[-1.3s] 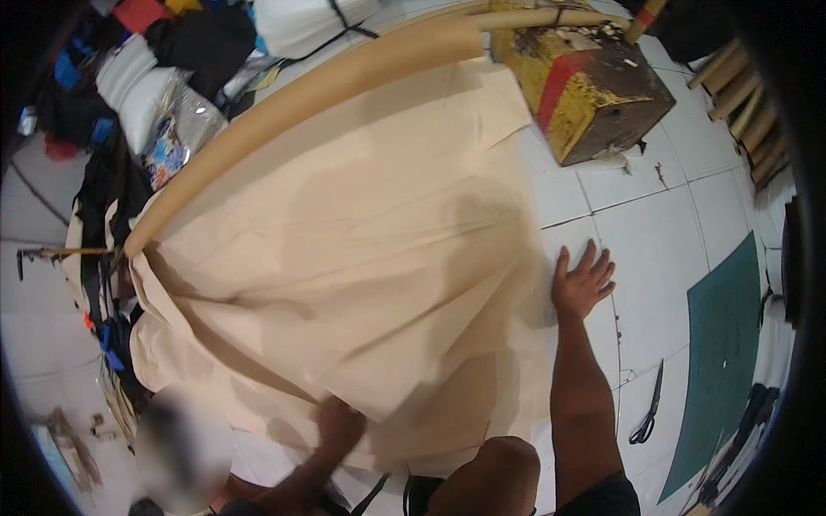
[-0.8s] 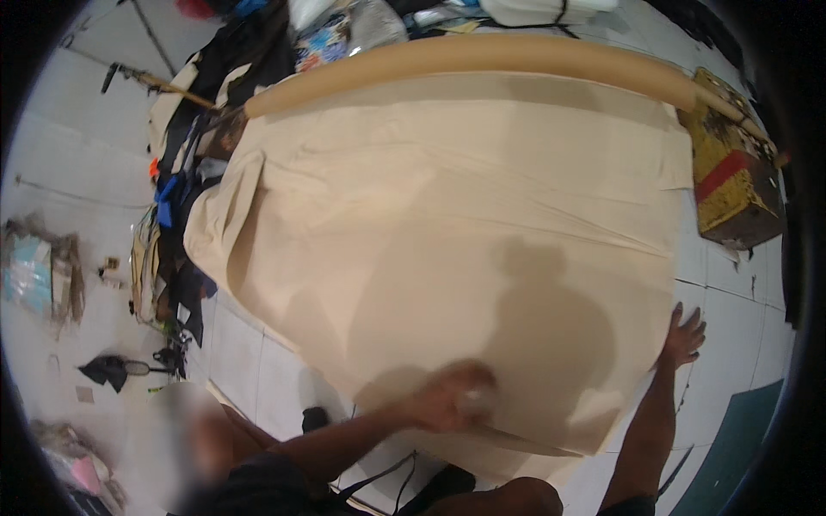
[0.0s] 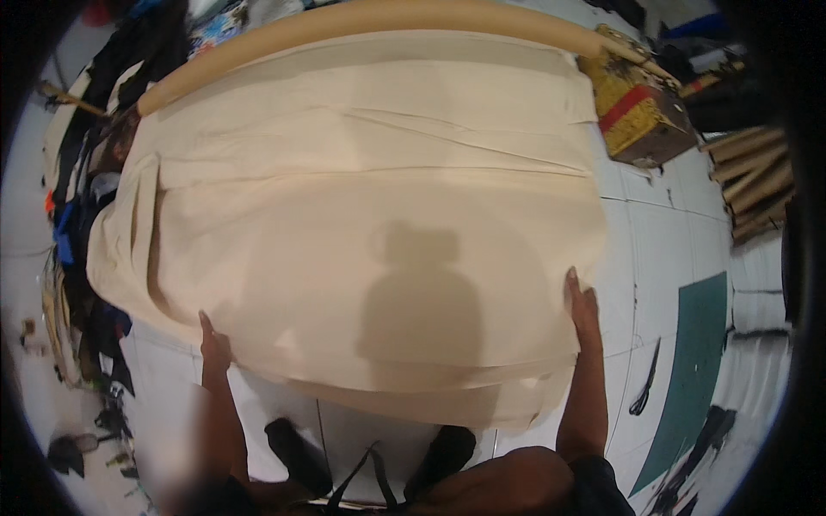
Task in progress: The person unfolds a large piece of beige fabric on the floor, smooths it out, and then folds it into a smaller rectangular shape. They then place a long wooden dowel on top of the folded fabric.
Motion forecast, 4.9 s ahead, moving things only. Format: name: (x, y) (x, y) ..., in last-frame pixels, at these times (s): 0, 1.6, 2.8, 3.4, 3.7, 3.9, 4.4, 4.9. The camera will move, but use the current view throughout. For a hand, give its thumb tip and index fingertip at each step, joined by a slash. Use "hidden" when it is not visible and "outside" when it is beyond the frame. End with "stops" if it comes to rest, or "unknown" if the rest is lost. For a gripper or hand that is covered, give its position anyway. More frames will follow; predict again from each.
large beige fabric: (374, 226) (280, 244) (378, 199) (335, 181) (321, 153) (322, 139) (358, 140) (373, 125)
left hand: (207, 313)/(227, 315) (161, 318)/(159, 319) (307, 233)/(276, 214) (312, 240)/(282, 219) (314, 247)/(284, 227) (313, 255)/(285, 235) (309, 265)/(281, 235) (305, 254)/(277, 228)
right hand: (570, 275)/(583, 288) (484, 301)/(510, 260) (500, 247)/(528, 220) (408, 115)/(428, 106) (400, 82)/(418, 76) (397, 58)/(404, 50) (409, 121)/(424, 104) (439, 120)/(457, 117)

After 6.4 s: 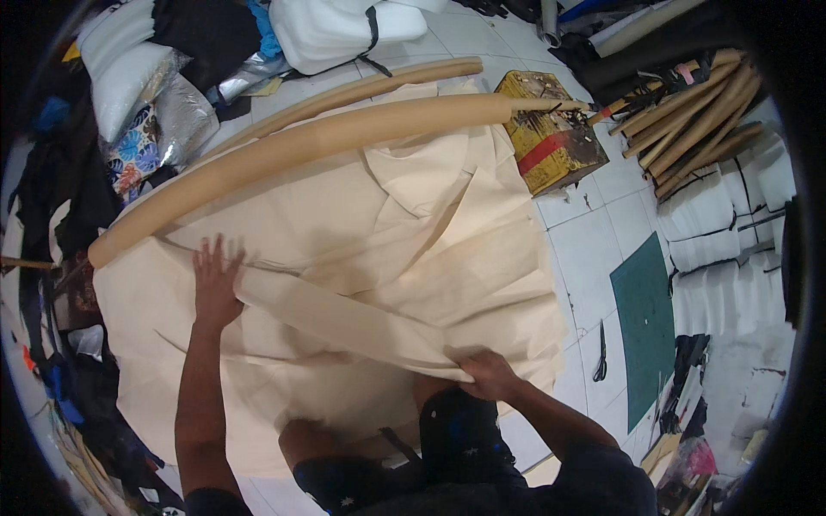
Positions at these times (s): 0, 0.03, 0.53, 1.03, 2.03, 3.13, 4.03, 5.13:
large beige fabric: (342, 297) (341, 297) (321, 322) (307, 324) (289, 286) (238, 246) (193, 271) (174, 203)
left hand: (235, 288)/(234, 255) (234, 289)/(239, 258) (288, 482)/(283, 475) (253, 370)/(237, 361) (221, 191)/(206, 186) (249, 218)/(232, 212) (248, 207)/(231, 202) (241, 208)/(227, 205)
right hand: (461, 383)/(455, 360) (467, 392)/(462, 368) (512, 406)/(502, 379) (407, 290)/(398, 238) (331, 166)/(337, 144) (260, 161)/(242, 147) (208, 178)/(208, 171) (144, 151)/(141, 147)

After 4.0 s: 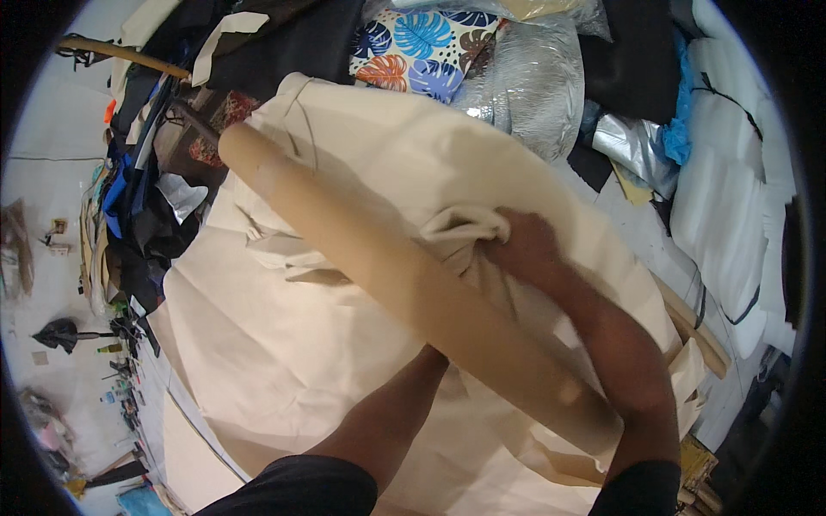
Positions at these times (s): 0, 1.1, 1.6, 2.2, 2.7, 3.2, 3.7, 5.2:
large beige fabric: (361, 316) (416, 216) (494, 230) (527, 286) (544, 298) (523, 295) (582, 285) (488, 237)
left hand: (484, 309)/(476, 278) (478, 308)/(469, 280) (472, 301)/(459, 278) (474, 295)/(465, 265) (473, 297)/(464, 267) (470, 293)/(458, 267) (481, 297)/(469, 271) (476, 303)/(468, 273)
right hand: (486, 243)/(493, 222) (436, 83)/(436, 68) (663, 105)/(679, 79) (627, 361)/(643, 324) (670, 339)/(687, 325) (559, 395)/(568, 372) (740, 291)/(746, 270) (646, 137)/(660, 137)

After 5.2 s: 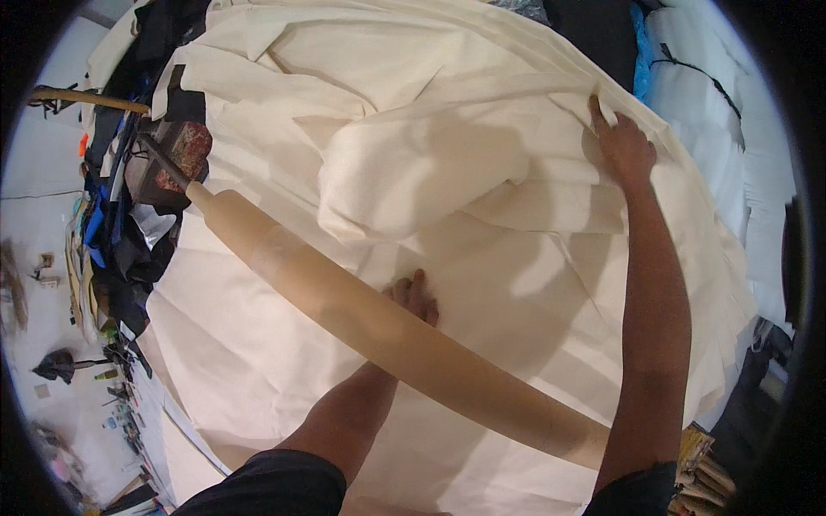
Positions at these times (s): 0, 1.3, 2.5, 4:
large beige fabric: (432, 239) (434, 457) outside hidden
left hand: (430, 303)/(419, 275) (217, 414)/(245, 400) (216, 458)/(221, 451) unknown
right hand: (596, 118)/(615, 116) outside outside unknown

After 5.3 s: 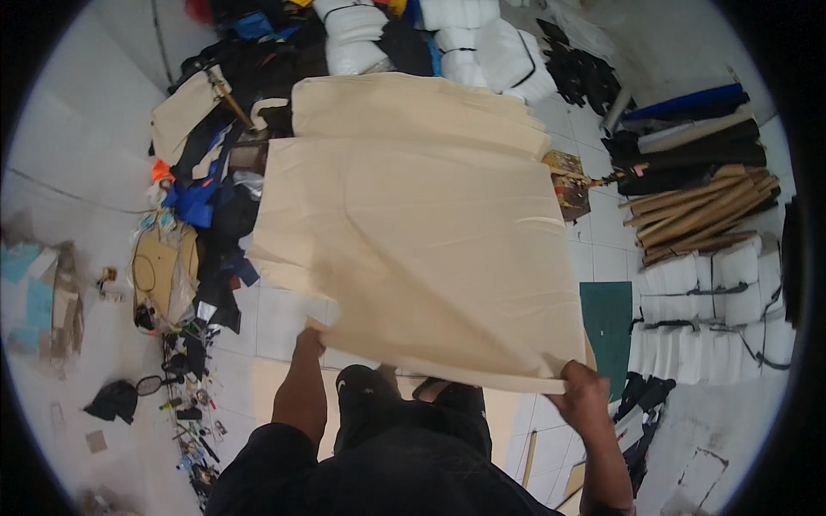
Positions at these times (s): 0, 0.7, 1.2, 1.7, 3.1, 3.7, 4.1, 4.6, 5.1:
large beige fabric: (426, 232) (401, 315) (421, 375) (398, 471) outside outside outside outside outside
left hand: (315, 326)/(315, 323) (267, 433)/(270, 433) (262, 474)/(259, 473) (268, 510)/(271, 502) outside outside outside outside outside
right hand: (541, 392)/(564, 381) (500, 442)/(506, 431) (498, 485)/(502, 483) (501, 513)/(508, 508) outside outside outside unknown

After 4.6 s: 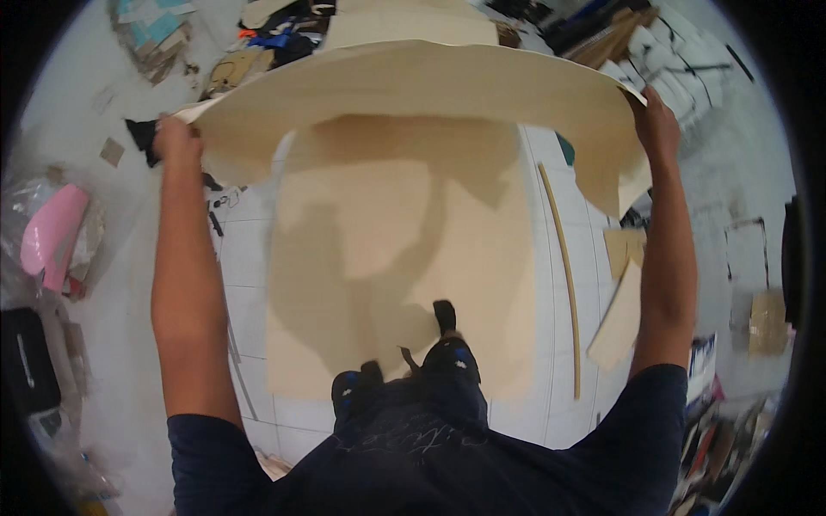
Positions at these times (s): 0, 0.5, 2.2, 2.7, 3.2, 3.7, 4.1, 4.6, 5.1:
large beige fabric: (413, 71) (381, 225) hidden (451, 284) (413, 304) (419, 291) (431, 305) (432, 323) (424, 295)
left hand: (164, 112)/(180, 113) (226, 362)/(235, 366) unknown
right hand: (630, 96)/(641, 94) (486, 380)/(491, 377) unknown

